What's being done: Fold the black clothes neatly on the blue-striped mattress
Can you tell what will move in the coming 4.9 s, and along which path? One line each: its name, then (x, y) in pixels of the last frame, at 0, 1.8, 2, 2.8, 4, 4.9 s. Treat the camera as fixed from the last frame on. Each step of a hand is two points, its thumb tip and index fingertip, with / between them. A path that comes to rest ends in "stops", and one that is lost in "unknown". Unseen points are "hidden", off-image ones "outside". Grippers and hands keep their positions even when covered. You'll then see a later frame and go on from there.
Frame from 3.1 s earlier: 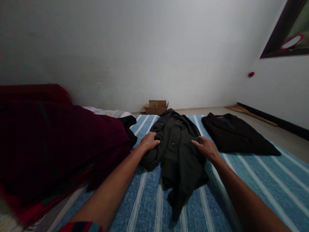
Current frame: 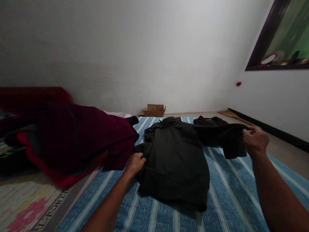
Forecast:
dark gray-black jacket: (175, 157) (169, 167) (171, 166) (177, 162) (175, 157) (171, 158)
left hand: (144, 158)/(144, 162) (117, 196)/(114, 200) unknown
right hand: (244, 128)/(246, 128) (217, 223)/(202, 216) (161, 209)/(157, 189) (158, 172)/(156, 170) (143, 182)/(139, 182) (123, 210)/(120, 195)

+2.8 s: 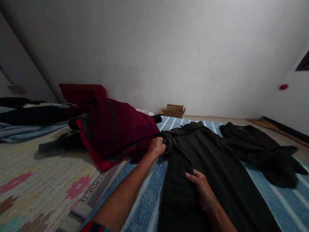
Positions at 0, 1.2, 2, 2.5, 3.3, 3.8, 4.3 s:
dark gray-black jacket: (205, 168) (202, 162) (194, 161) (195, 162) (197, 163) (197, 165) (199, 165)
left hand: (162, 144)/(163, 143) (172, 136)/(173, 133) (162, 143)/(161, 144) unknown
right hand: (185, 174)/(182, 171) (171, 181)/(166, 179) (152, 204)/(147, 187) (152, 210)/(144, 197) (191, 204)/(182, 190) outside outside

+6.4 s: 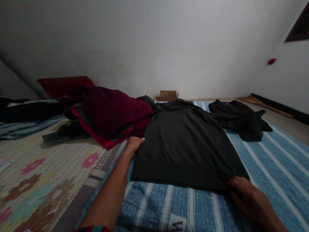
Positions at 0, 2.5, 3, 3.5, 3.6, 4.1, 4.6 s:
left hand: (146, 139)/(145, 144) (146, 137)/(143, 140) (148, 143)/(146, 146) (147, 148)/(142, 149) (145, 148)/(141, 148) (177, 180)/(182, 181) (178, 181)/(179, 184)
right hand: (233, 191)/(230, 192) (242, 152)/(245, 155) (245, 162)/(246, 167) (255, 167)/(255, 170) (253, 167)/(253, 168) (232, 184)/(226, 186) (238, 186)/(233, 191)

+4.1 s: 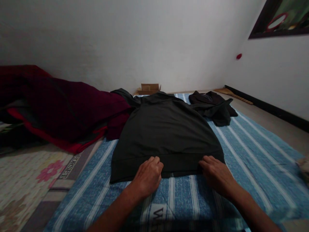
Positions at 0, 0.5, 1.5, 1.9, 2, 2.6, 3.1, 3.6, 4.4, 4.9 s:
dark gray-black jacket: (165, 129) (166, 129) (164, 129) (162, 125) (162, 125) (162, 126) (162, 129) (163, 127) (167, 129) (166, 136)
left hand: (158, 174)/(162, 174) (158, 175)/(160, 178) (165, 154)/(164, 156) (178, 145)/(180, 134) (178, 146)/(180, 135) (178, 150)/(182, 136) (183, 147)/(184, 136) (177, 149)/(177, 139) (145, 171)/(150, 173) (137, 192)/(144, 195)
right hand: (206, 168)/(202, 170) (210, 168)/(208, 173) (204, 136)/(202, 140) (201, 108)/(199, 107) (201, 109)/(201, 108) (211, 103)/(210, 105) (203, 108)/(204, 104) (204, 131)/(205, 129) (203, 168)/(197, 169) (207, 186)/(204, 191)

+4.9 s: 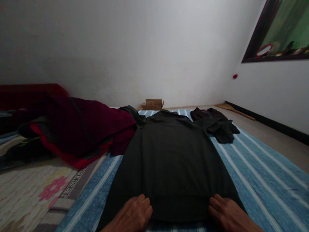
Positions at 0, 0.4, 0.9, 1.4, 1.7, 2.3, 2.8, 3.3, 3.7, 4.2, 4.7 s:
dark gray-black jacket: (170, 153) (171, 153) (168, 155) (167, 151) (166, 150) (167, 142) (165, 140) (165, 142) (165, 143) (161, 150) (161, 150)
left hand: (139, 216)/(147, 220) (140, 195)/(140, 193) (129, 146)/(128, 149) (130, 158)/(126, 163) (126, 166)/(121, 168) (178, 128)/(178, 127) (181, 121)/(181, 121) (185, 123)/(182, 120) (190, 122)/(187, 120) (191, 122)/(190, 120) (183, 122)/(179, 120)
right hand: (215, 213)/(212, 219) (210, 216)/(205, 211) (156, 171)/(157, 155) (155, 172)/(157, 156) (155, 171)/(157, 155) (157, 172)/(156, 157) (197, 115)/(199, 116) (207, 117)/(208, 118) (204, 119)/(205, 120) (184, 134)/(185, 131) (184, 135)/(188, 130)

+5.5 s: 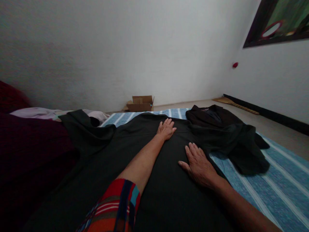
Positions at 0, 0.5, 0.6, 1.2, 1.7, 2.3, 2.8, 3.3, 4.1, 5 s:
left hand: (176, 128)/(174, 123) (179, 128)/(176, 127) (179, 135)/(176, 133) (182, 189)/(175, 167) unknown
right hand: (179, 162)/(185, 148) (181, 159)/(187, 147) (185, 157)/(187, 147) (189, 162)/(188, 154) (191, 168)/(200, 157) (190, 174)/(198, 157) (192, 171)/(198, 158) (192, 171)/(199, 158) (192, 171)/(198, 158) (194, 172)/(200, 160)

